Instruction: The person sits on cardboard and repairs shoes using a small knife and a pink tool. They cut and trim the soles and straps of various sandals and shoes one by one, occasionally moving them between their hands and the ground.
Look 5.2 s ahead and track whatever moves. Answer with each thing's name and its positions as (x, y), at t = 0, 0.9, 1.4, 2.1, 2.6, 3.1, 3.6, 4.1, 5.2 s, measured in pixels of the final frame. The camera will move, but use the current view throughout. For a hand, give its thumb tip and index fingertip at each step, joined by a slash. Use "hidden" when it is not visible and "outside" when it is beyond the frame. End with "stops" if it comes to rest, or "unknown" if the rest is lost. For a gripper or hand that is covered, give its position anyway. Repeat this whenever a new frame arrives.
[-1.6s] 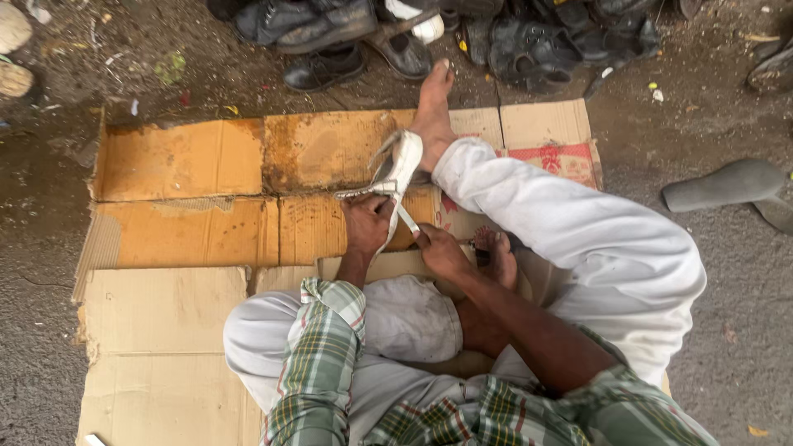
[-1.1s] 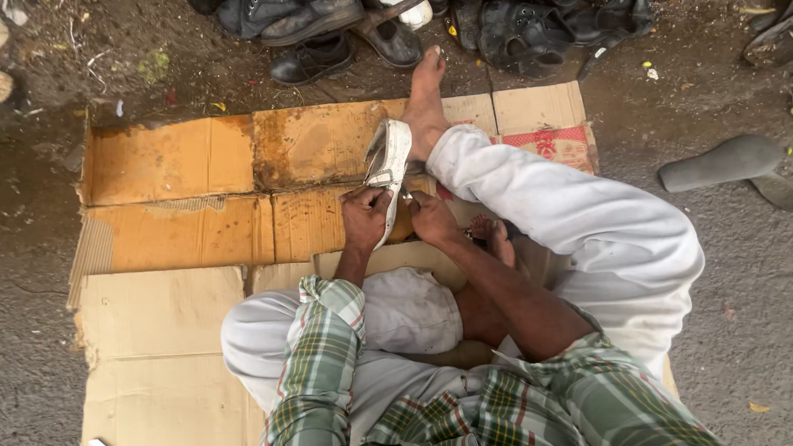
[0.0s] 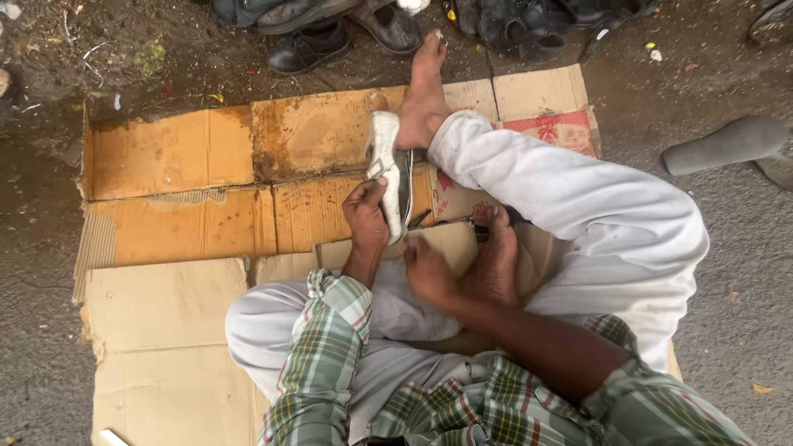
pink-handled knife: (408, 239) (420, 220) (375, 175) (397, 240) (401, 246) (357, 236) (437, 208) (432, 219) (425, 232)
white strappy sandal upper: (388, 167) (348, 168) (349, 165) (342, 180) (312, 202) (285, 208) (358, 168) (367, 168) (371, 166)
left hand: (384, 181)/(385, 181) (373, 197)/(347, 198) (364, 209)/(357, 208) (347, 207)/(341, 220) (323, 212)/(322, 222) (295, 217)/(293, 230) (369, 193)/(342, 178) (386, 202)/(366, 180) (418, 222)/(384, 187)
right hand: (408, 249)/(411, 256) (425, 233)/(422, 221) (390, 198)/(381, 181) (404, 243)/(394, 236) (418, 251)/(397, 237) (373, 242)/(370, 242) (449, 222)/(443, 210) (442, 231)/(440, 216) (434, 244)/(428, 231)

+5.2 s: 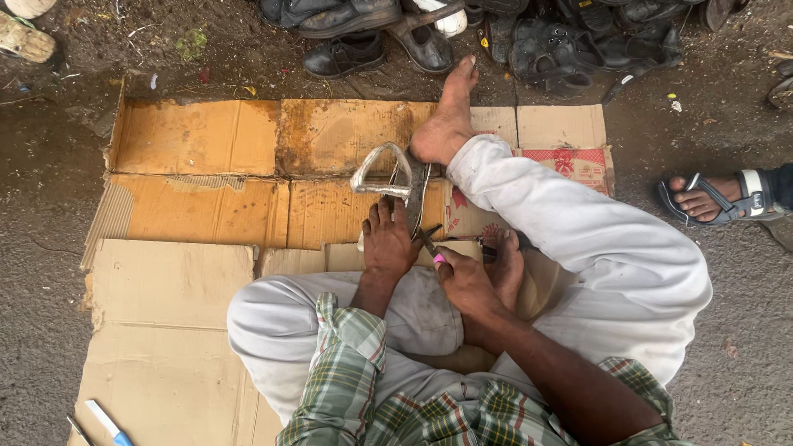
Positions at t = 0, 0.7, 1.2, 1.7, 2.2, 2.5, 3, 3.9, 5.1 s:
pink-handled knife: (431, 249) (440, 208) (423, 168) (470, 161) (526, 153) (493, 107) (437, 11) (426, 209) hidden
white strappy sandal upper: (385, 177) (330, 168) (401, 186) hidden hidden hidden hidden hidden hidden
white-edged sandal sole: (416, 193) (416, 193) (409, 193) (401, 193) (281, 193) hidden hidden hidden hidden
black leather shoe upper: hidden hidden hidden hidden hidden hidden hidden (351, 170) (386, 170)
left hand: (425, 238)/(395, 200) (340, 204)/(331, 182) (433, 231)/(426, 214) (392, 215)/(395, 214) (250, 223)/(260, 207) (108, 147)/(132, 141) (348, 148)/(337, 146) (350, 187)/(343, 187) (390, 190)/(385, 190)
right hand: (439, 262)/(435, 248) (438, 225)/(438, 212) (413, 187)/(421, 171) (600, 153)/(602, 122) (523, 175)/(517, 170) (497, 124)/(497, 120) (444, 30)/(446, 17) (421, 226)/(429, 211) (418, 203)/(413, 189)

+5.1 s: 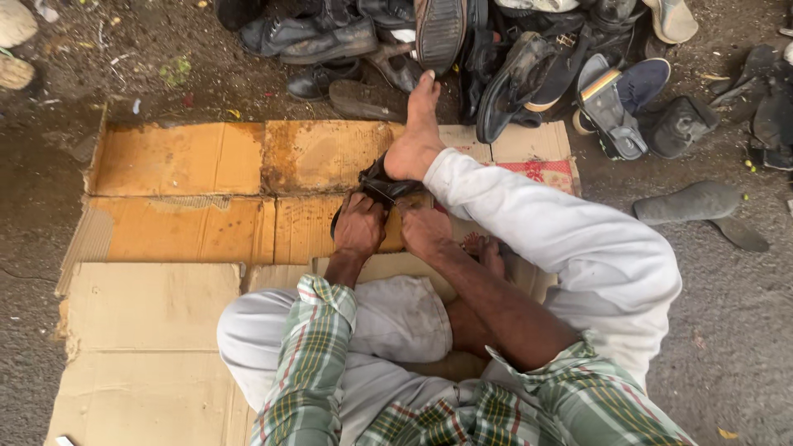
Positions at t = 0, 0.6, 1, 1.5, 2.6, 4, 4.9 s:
pink-handled knife: hidden hidden (393, 215) hidden (380, 290) (440, 260) (433, 263)
black leather shoe upper: (379, 192) (380, 194) (381, 194) (381, 195) (386, 211) (429, 195) (430, 192)
left hand: (384, 211)/(378, 212) (382, 213)/(380, 211) (383, 214)/(379, 211) (382, 214)/(378, 213) (353, 188)/(358, 189) (448, 211)/(439, 205) (440, 199)/(437, 196)
right hand: (410, 223)/(404, 210) (408, 230)/(403, 215) (403, 231)/(400, 222) (396, 239)/(392, 245) (378, 290)/(373, 290) (434, 268)/(428, 271) (425, 260)/(421, 264)

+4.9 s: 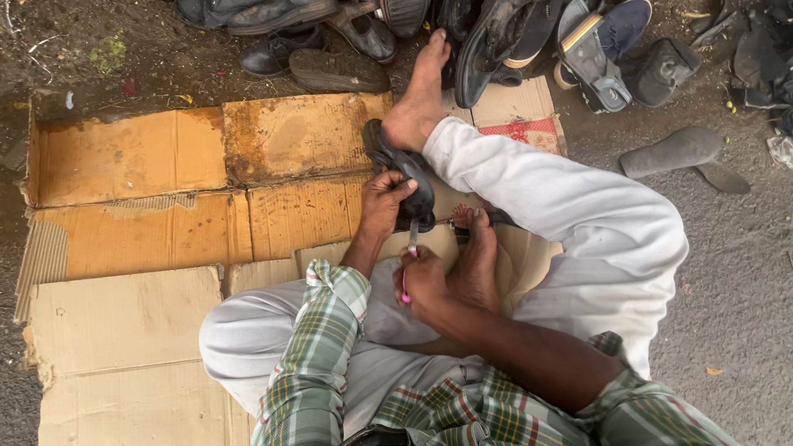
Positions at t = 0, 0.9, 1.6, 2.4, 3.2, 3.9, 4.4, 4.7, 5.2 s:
pink-handled knife: (413, 250) (434, 249) (416, 207) (400, 201) (387, 191) (374, 252) (383, 220) (373, 212) (368, 199)
black leather shoe upper: (403, 177) (402, 178) (350, 220) (331, 198) (330, 209) (320, 202) (331, 193) (336, 184) (342, 180)
left hand: (414, 183)/(411, 180) (410, 198)/(413, 191) (388, 219)/(367, 204) (367, 182)/(345, 184) (362, 193)/(350, 193) (340, 188)/(331, 177) (343, 207)/(326, 190) (342, 213)/(331, 201) (355, 202)/(333, 191)
right hand: (404, 248)/(401, 253) (434, 263)/(453, 229) (418, 218)/(414, 224) (409, 212)/(401, 215) (392, 199)/(386, 192) (386, 257)/(380, 248) (395, 234)/(388, 228) (382, 221)/(376, 222) (373, 202)/(368, 206)

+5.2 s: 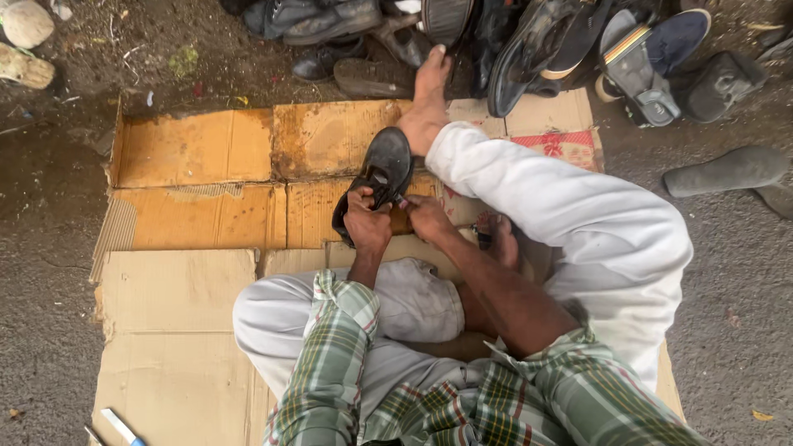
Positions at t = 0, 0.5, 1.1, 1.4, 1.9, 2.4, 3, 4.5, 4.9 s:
pink-handled knife: (401, 202) (397, 213) (384, 252) (394, 271) (440, 246) (455, 249) (440, 247) (742, 110) (393, 188)
black leather shoe upper: (378, 182) (378, 177) (372, 174) (381, 182) (417, 179) (430, 183) (424, 182) (371, 192) (363, 188)
black shoe sole: hidden (400, 178) (399, 188) (403, 199) hidden hidden (457, 204) (371, 193) (371, 193)
left hand: (388, 205)/(369, 192) (387, 203)/(364, 196) (379, 203)/(355, 202) (375, 205)/(356, 194) (443, 234)/(433, 226) (460, 216)/(451, 215) (425, 209)/(426, 205) (396, 205)/(386, 206) (382, 203)/(380, 206)
right hand: (406, 205)/(401, 208) (401, 218)/(399, 222) (390, 263)/(389, 255) (401, 282)/(396, 284) (441, 246)/(439, 251) (454, 248)/(455, 253) (441, 258)/(442, 255) (406, 80)/(412, 71) (408, 193)/(401, 188)

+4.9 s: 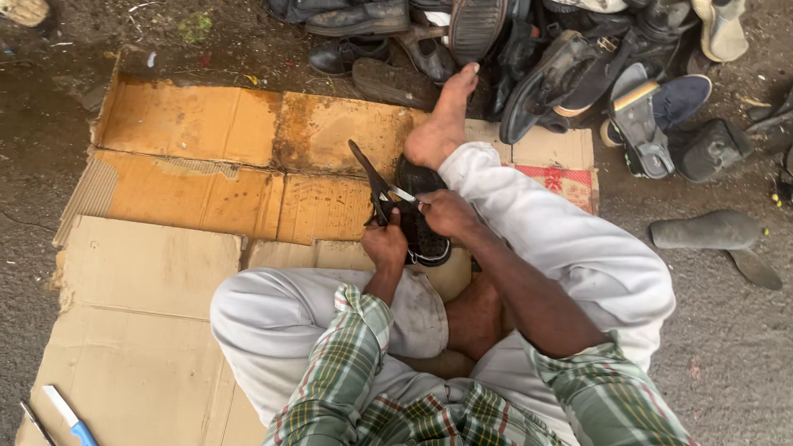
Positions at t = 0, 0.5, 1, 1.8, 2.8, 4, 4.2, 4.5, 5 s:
pink-handled knife: (408, 197) (419, 217) (429, 245) (406, 254) (484, 228) (792, 174) (583, 146) (544, 192) (567, 78)
black leather shoe upper: (378, 192) (380, 195) (380, 197) (353, 215) (220, 227) hidden hidden hidden hidden
black shoe sole: (423, 214) (423, 214) (423, 214) (423, 214) (423, 214) (434, 176) (424, 195) (361, 236) hidden
left hand: (396, 210)/(392, 212) (396, 210)/(390, 212) (394, 211)/(386, 211) (370, 214)/(370, 215) (257, 221)/(259, 216) (417, 199)/(419, 202) (402, 226)/(405, 227) (358, 262)/(358, 261) (337, 195)/(340, 175)
right hand: (423, 204)/(416, 198) (438, 231)/(428, 221) (440, 253)/(431, 237) (423, 257)/(417, 250) (484, 257)/(473, 250) (487, 55)/(479, 68) (540, 151)/(548, 148) (529, 208)/(538, 201) (537, 96)/(551, 90)

